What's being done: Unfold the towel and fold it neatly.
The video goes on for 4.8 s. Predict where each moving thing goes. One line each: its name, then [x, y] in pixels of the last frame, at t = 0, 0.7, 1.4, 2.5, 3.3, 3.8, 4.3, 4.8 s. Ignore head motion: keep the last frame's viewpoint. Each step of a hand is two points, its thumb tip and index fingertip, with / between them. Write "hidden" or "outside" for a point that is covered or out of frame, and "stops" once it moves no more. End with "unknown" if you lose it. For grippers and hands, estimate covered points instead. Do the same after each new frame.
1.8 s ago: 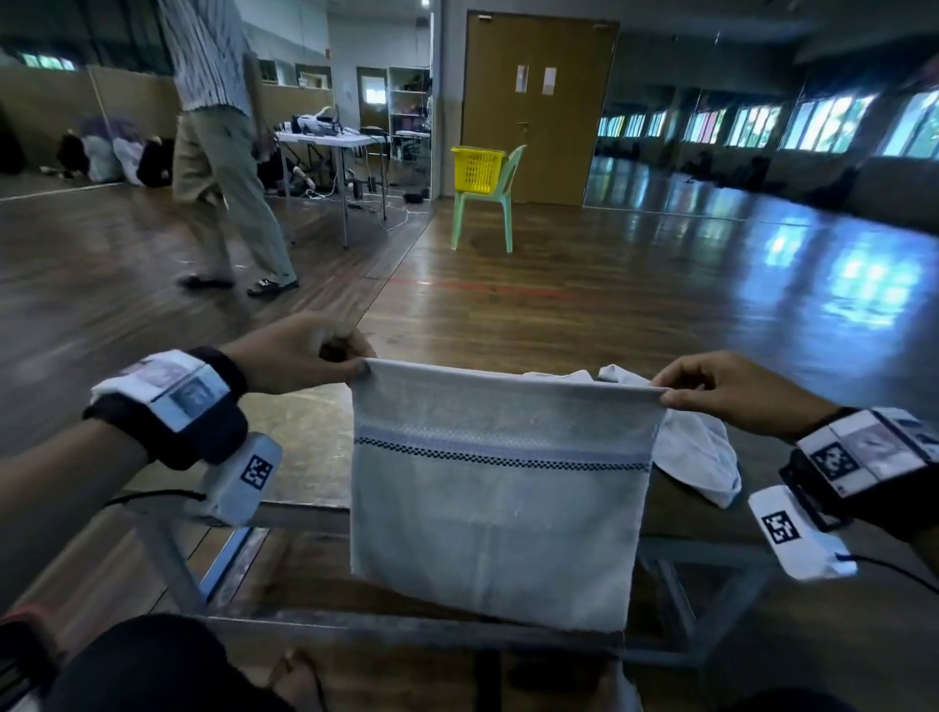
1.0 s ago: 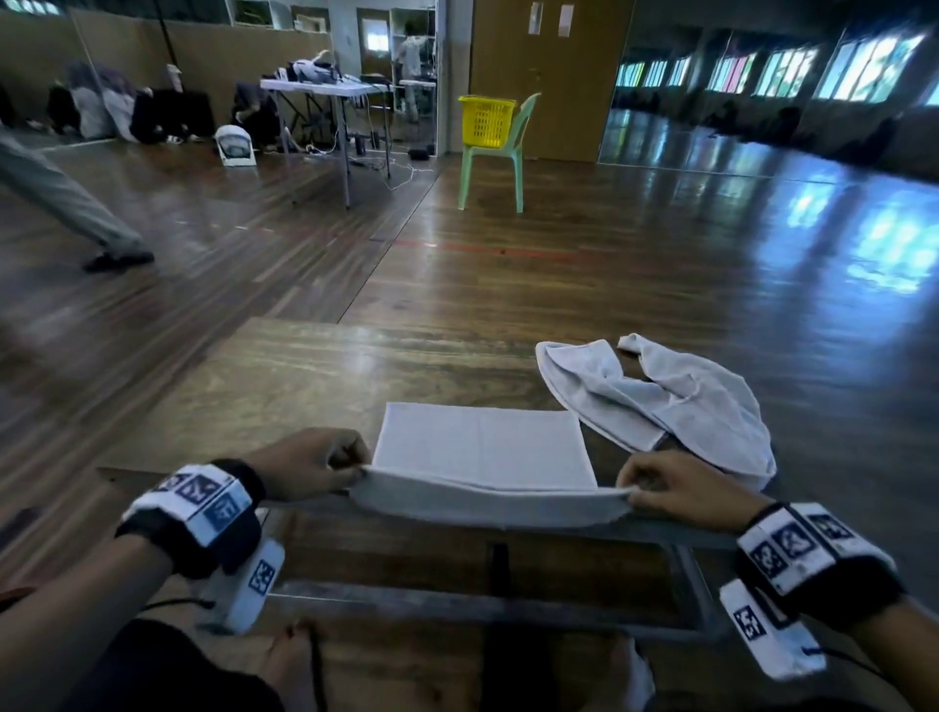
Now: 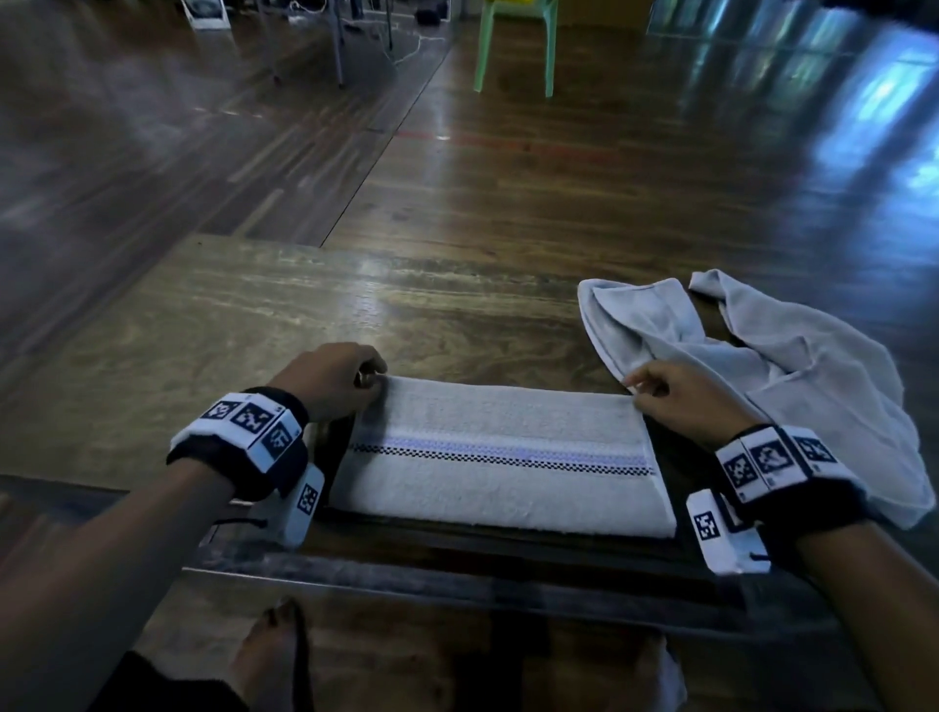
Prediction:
white towel with checkered stripe: [503, 455] [508, 352] [498, 401] [488, 439] [400, 425] [474, 431] [493, 434] [494, 451]
left hand: [378, 382]/[382, 372] [371, 308]/[362, 288] [375, 441]/[386, 428] [369, 454]/[329, 466] [295, 388]/[283, 370] [508, 500]/[505, 476] [552, 537]/[549, 504] [476, 412]/[494, 389]
right hand: [635, 397]/[623, 387] [661, 335]/[657, 320] [629, 460]/[615, 448] [439, 365]/[430, 352] [410, 305]/[395, 297] [540, 372]/[538, 381] [556, 399]/[555, 397] [537, 493]/[524, 478]

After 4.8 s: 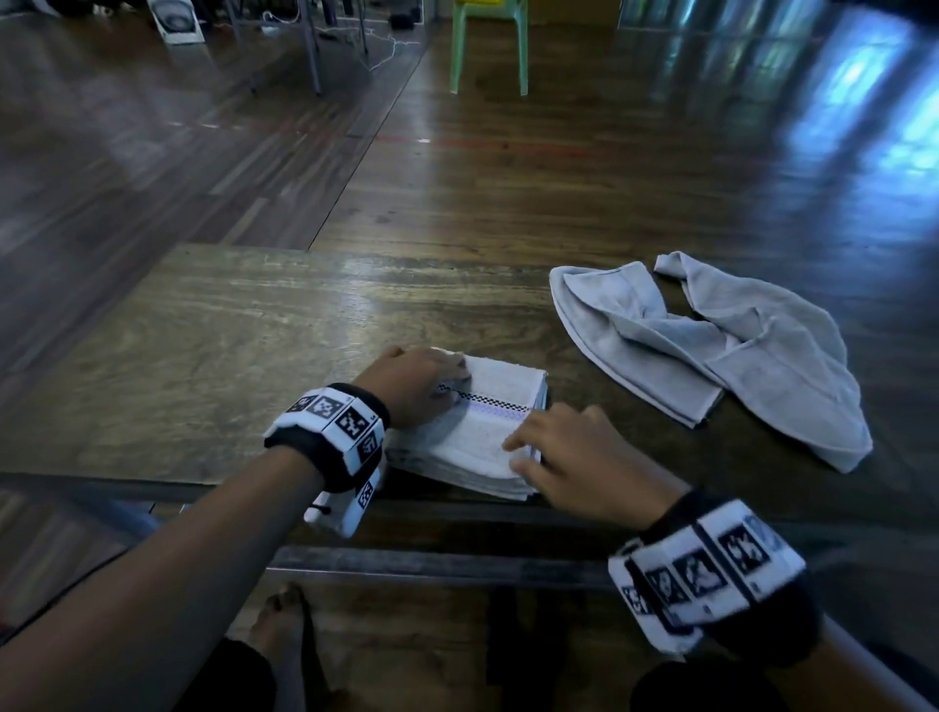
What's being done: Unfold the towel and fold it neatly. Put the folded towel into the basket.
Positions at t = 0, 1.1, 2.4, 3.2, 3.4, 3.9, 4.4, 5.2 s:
white towel with checkered stripe: [472, 423] [509, 466] [509, 453] [506, 452] [505, 459] [509, 523] [518, 704] hidden
left hand: [455, 390]/[472, 370] [456, 407]/[452, 389] [491, 433]/[471, 399] [446, 426]/[434, 442] [447, 446]/[427, 464] [450, 503]/[454, 503] [434, 666]/[436, 653] unknown
right hand: [509, 453]/[499, 444] [547, 404]/[535, 383] [526, 431]/[528, 396] [559, 415]/[567, 433] [557, 434]/[576, 465] [566, 504]/[563, 497] [614, 660]/[594, 623] unknown

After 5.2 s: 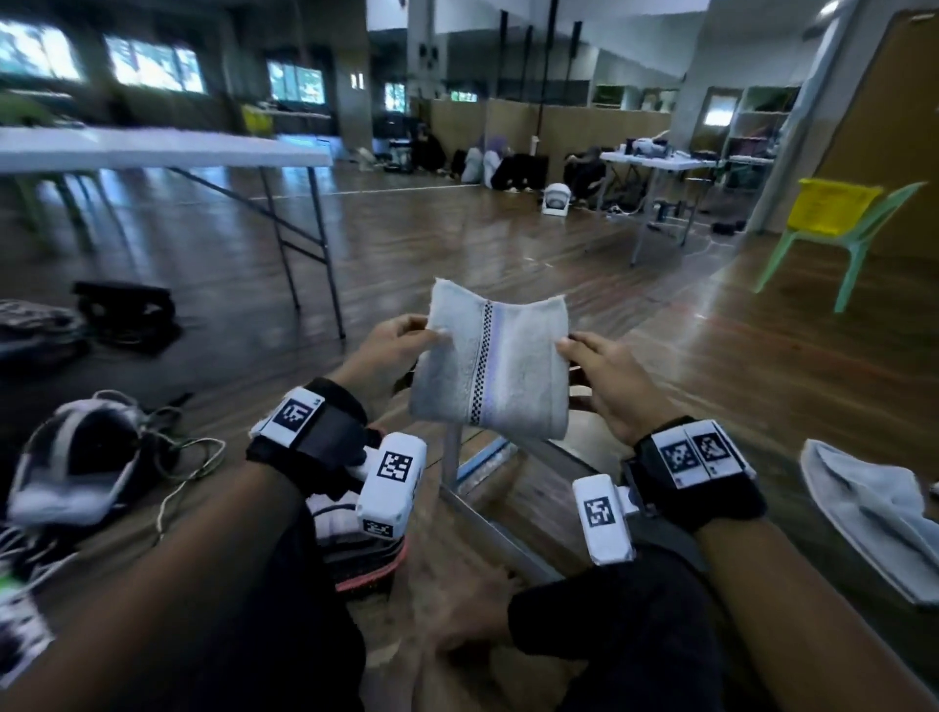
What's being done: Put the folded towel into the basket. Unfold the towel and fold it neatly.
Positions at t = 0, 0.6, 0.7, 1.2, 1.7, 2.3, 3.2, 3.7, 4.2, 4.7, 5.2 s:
white towel with checkered stripe: [493, 361] [348, 475] [336, 487] [325, 488] [333, 497] [329, 493] [335, 489] [335, 489] [335, 489] hidden hidden
left hand: [450, 335]/[448, 331] [315, 473]/[318, 469] [305, 489]/[308, 485] [301, 491]/[304, 494] [305, 503]/[304, 495] [314, 495]/[305, 479] [322, 508]/[309, 519] [350, 321]/[340, 332] [521, 295]/[506, 299] [748, 403]/[725, 402] [876, 545]/[871, 538]
right hand: [557, 340]/[545, 341] [391, 454]/[383, 455] [375, 472]/[372, 472] [350, 474]/[348, 476] [361, 489]/[365, 490] [342, 498]/[350, 475] [346, 506]/[360, 510] [401, 331]/[417, 341] [573, 324]/[583, 334] [836, 464]/[848, 493] outside

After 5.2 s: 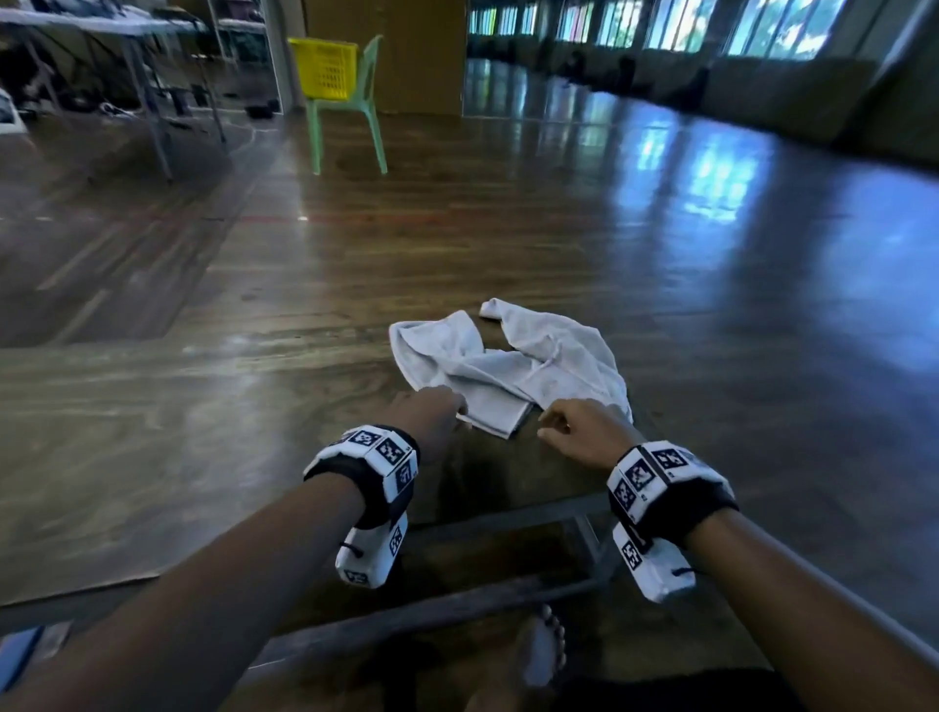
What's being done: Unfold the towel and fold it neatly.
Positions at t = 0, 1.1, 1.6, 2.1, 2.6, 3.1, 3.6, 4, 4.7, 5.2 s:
white towel with checkered stripe: [458, 370] [469, 385] [400, 256] hidden hidden [9, 150] outside [41, 230] [301, 494] [293, 513]
left hand: [468, 423]/[463, 412] [451, 297]/[453, 300] outside unknown
right hand: [537, 429]/[542, 421] [513, 331]/[517, 334] outside unknown

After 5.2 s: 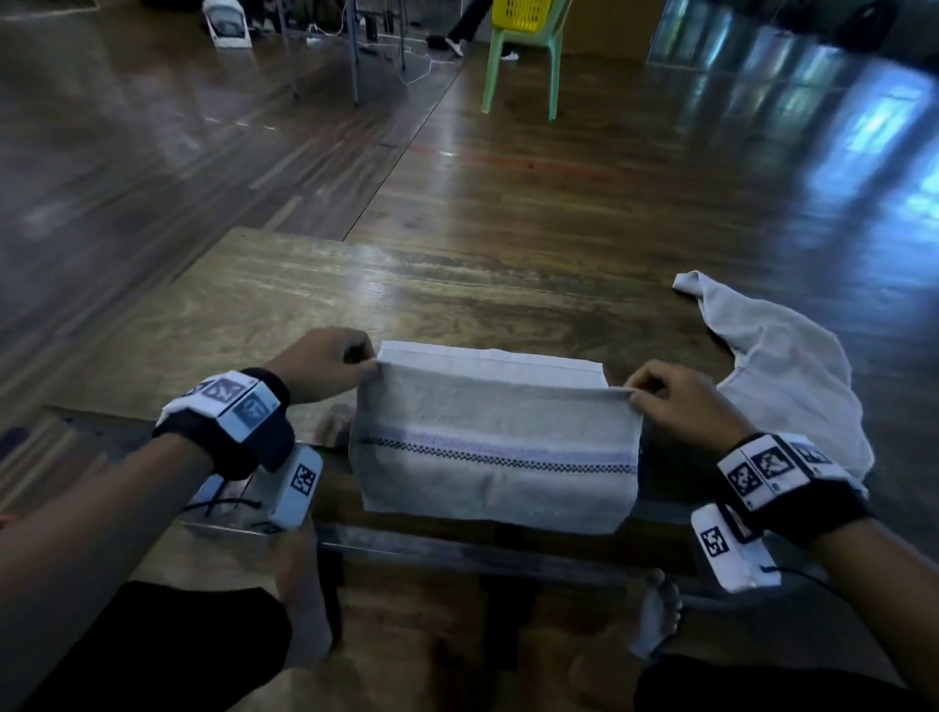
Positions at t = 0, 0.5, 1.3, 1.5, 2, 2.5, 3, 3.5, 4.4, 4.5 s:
white towel with checkered stripe: [496, 437] [498, 438] [494, 443] [499, 447] [525, 488] [529, 534] [545, 291] [506, 437] [502, 416] [503, 416]
left hand: [377, 364]/[368, 374] [389, 341]/[388, 340] [377, 357]/[375, 353] [357, 351]/[354, 348] [316, 342]/[312, 337] [300, 391]/[302, 383] [311, 178]/[308, 171] [366, 418]/[360, 419] [394, 352]/[396, 347] [394, 353]/[393, 353]
right hand: [629, 394]/[625, 395] [600, 347]/[592, 345] [616, 381]/[616, 379] [649, 383]/[636, 378] [761, 428]/[757, 426] [803, 442]/[786, 436] [822, 232]/[823, 213] [655, 452]/[649, 449] [607, 378]/[599, 364] [608, 381]/[599, 374]

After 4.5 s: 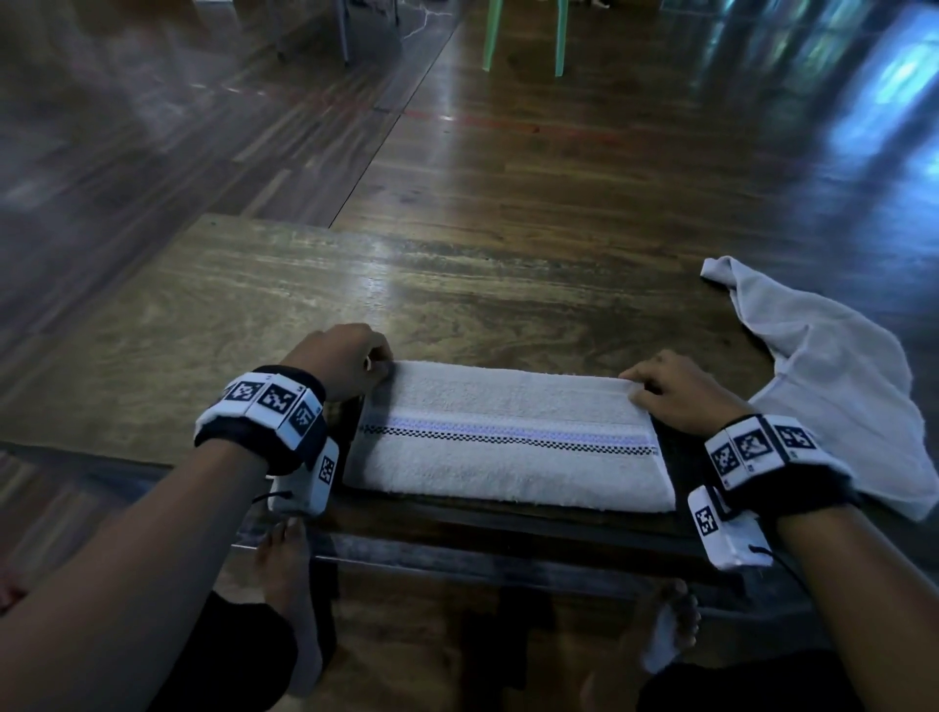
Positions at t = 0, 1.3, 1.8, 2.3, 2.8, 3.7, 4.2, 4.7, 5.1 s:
white towel with checkered stripe: [511, 436] [522, 390] [512, 404] [475, 408] [450, 390] [492, 398] [502, 395] [509, 404] [512, 429]
left hand: [385, 367]/[384, 365] [400, 433]/[411, 418] [371, 402]/[362, 412] [390, 417]/[357, 417] [376, 335]/[368, 325] [530, 468]/[525, 455] [546, 472]/[548, 459] [489, 387]/[499, 367] [497, 402]/[483, 399]
right hand: [631, 394]/[620, 383] [655, 455]/[630, 431] [576, 381]/[571, 381] [411, 337]/[415, 329] [472, 256]/[466, 247] [570, 368]/[563, 366] [573, 349]/[562, 350] [561, 403]/[547, 412] [581, 439]/[564, 436]

